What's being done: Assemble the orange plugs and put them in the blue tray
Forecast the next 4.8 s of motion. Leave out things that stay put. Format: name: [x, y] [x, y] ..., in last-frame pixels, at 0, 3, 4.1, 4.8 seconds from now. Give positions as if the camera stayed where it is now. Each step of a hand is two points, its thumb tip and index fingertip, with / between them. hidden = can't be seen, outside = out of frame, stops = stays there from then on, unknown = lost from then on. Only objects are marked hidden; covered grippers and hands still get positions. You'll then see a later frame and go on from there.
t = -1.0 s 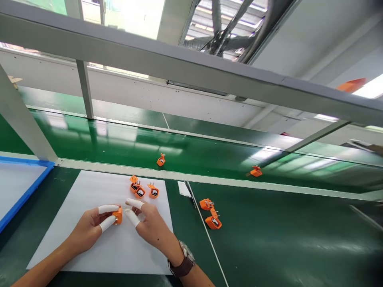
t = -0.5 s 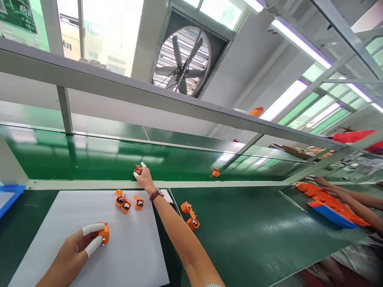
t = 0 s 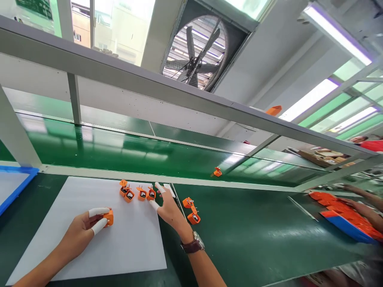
orange plug: [108, 218] [79, 198] [23, 173] [25, 174]
orange plug: [217, 172] [217, 172] [217, 172] [172, 162]
left hand: [108, 219]/[110, 211] [85, 210]/[88, 191] [33, 179]/[19, 164] [111, 223]/[118, 225]
right hand: [153, 200]/[154, 183] [122, 222]/[123, 232] [122, 223]/[117, 231] [167, 164]/[169, 161]

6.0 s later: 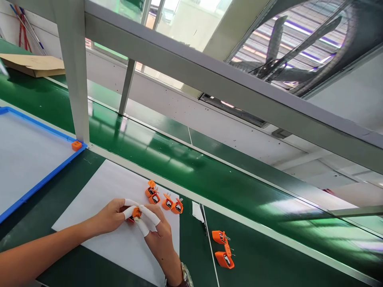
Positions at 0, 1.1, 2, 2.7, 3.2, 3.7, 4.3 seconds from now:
orange plug: [136, 213] [137, 209] [138, 209] [67, 150] [69, 149] stops
orange plug: [224, 259] [224, 259] [224, 259] [224, 259] [224, 259] [179, 232] [137, 213]
left hand: [138, 211]/[145, 212] [136, 212]/[142, 205] [137, 206]/[140, 203] [73, 152]/[70, 147] unknown
right hand: [140, 218]/[140, 207] [140, 216]/[142, 203] [144, 212]/[141, 199] [140, 218]/[136, 206] [225, 250]/[248, 243] [178, 238]/[191, 216] [142, 219]/[142, 209]

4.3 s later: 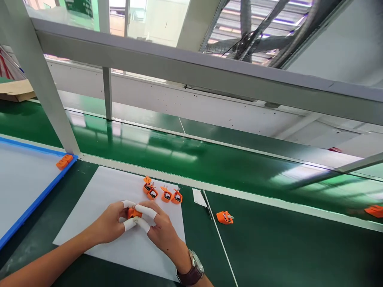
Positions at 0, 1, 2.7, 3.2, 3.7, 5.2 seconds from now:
orange plug: [133, 213] [133, 213] [35, 165] [48, 174] [52, 173] [55, 171]
orange plug: [225, 218] [225, 218] hidden hidden [158, 208] [131, 216]
left hand: [137, 220]/[141, 212] [134, 212]/[141, 201] [45, 174]/[40, 162] [55, 175]/[54, 169] [58, 174]/[54, 163] [129, 210]/[135, 205]

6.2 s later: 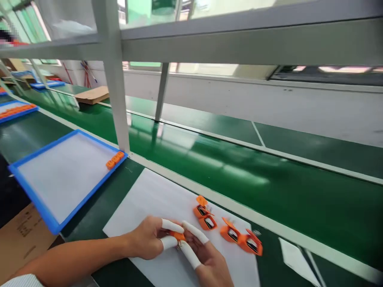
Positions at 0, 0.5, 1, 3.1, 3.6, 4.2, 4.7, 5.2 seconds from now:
orange plug: [178, 234] [180, 235] [153, 200] [106, 170] stops
orange plug: hidden hidden hidden hidden [209, 258] [176, 240] [181, 245] [184, 244]
left hand: [185, 243]/[192, 236] [183, 242]/[188, 233] [151, 202]/[153, 191] [174, 263]/[175, 264] [198, 268]/[202, 227] [177, 239]/[190, 227] [184, 238]/[190, 236] [185, 245]/[193, 234]

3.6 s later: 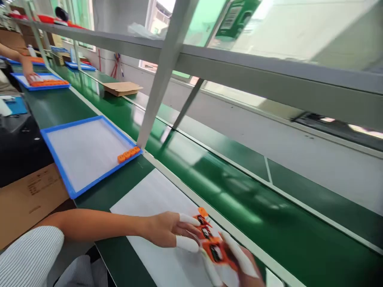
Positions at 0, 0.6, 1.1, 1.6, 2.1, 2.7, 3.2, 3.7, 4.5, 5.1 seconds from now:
orange plug: [217, 252] [188, 231] [189, 237] [191, 237] [191, 239] [192, 239] [189, 238] [191, 238] [115, 155] [118, 160]
left hand: [200, 260]/[205, 231] [180, 234]/[193, 228] [186, 235]/[191, 235] [186, 240]/[194, 235] [180, 240]/[196, 240] [181, 241]/[192, 236] [182, 239]/[192, 236] [185, 237]/[190, 233] [118, 153]/[116, 149] [118, 155]/[118, 149]
right hand: [191, 247]/[195, 232] [191, 247]/[192, 235] [190, 249]/[194, 237] [190, 250]/[191, 236] [186, 245]/[189, 229] [190, 244]/[189, 230] [187, 243]/[187, 231] [191, 245]/[188, 227] [182, 240]/[180, 224] [181, 243]/[179, 227]

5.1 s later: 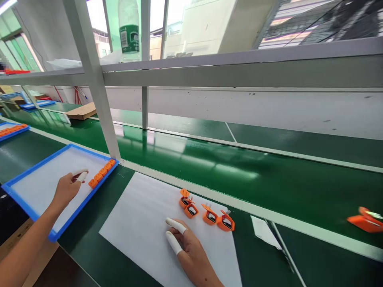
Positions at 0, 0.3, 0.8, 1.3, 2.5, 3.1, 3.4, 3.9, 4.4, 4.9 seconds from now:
orange plug: [366, 222] [366, 222] [366, 222] [289, 178] [160, 216] [162, 217] [168, 220] [170, 218] [91, 180] [86, 189]
left hand: [89, 177]/[89, 172] [159, 219]/[166, 216] [168, 239]/[176, 245] [174, 236]/[179, 240] [166, 227]/[175, 228] [168, 223]/[175, 216] [168, 231]/[178, 219] [169, 225]/[177, 222] [90, 181]/[91, 176] [84, 185]/[86, 182]
right hand: [168, 233]/[164, 219] [190, 233]/[181, 222] [329, 217]/[339, 216] [284, 187]/[297, 182] [179, 233]/[172, 218] [175, 235]/[172, 218] [173, 230]/[172, 214] [176, 226]/[173, 211] [172, 229]/[171, 216] [170, 233]/[166, 222]

